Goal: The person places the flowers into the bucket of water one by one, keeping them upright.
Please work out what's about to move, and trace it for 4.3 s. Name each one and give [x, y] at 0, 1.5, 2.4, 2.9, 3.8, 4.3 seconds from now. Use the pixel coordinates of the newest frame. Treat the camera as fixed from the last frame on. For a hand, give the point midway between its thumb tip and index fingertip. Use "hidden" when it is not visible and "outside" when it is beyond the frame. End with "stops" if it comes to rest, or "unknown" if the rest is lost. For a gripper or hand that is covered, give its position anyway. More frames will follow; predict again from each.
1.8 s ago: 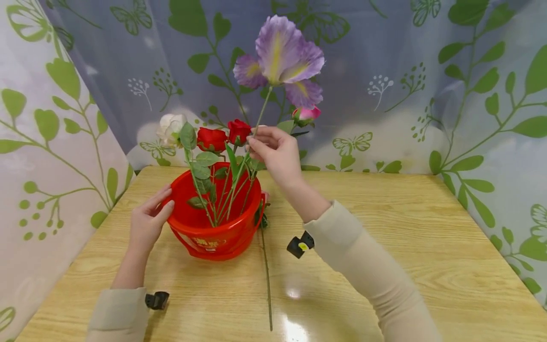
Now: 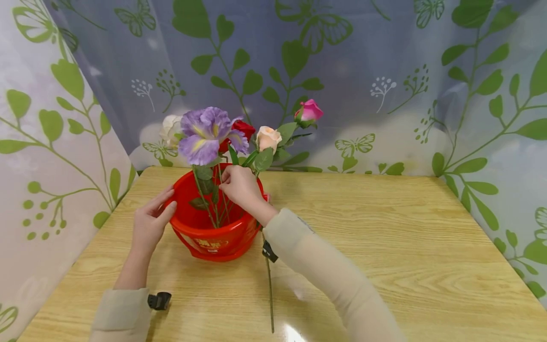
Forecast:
purple iris flower: [219, 171] [213, 160] stops
light pink rose: [268, 260] [268, 260] [268, 260] [266, 251] [280, 245] [311, 223]
right hand: [224, 184] [255, 211] [269, 239] [265, 242] [279, 233] [309, 218]

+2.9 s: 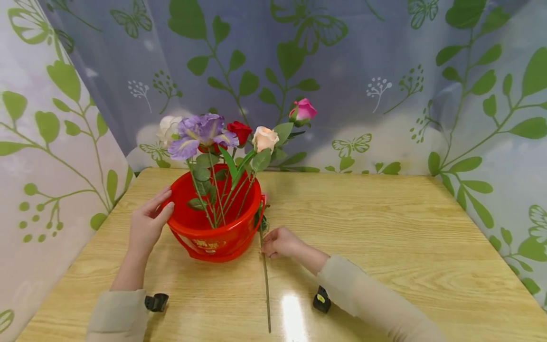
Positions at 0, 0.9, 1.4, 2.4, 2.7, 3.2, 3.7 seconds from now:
light pink rose: [263, 251] [277, 245] [308, 222] [315, 157] [300, 129] [259, 142] [244, 165]
right hand: [263, 242] [276, 233] [306, 217] [309, 160] [292, 137] [254, 154] [243, 178]

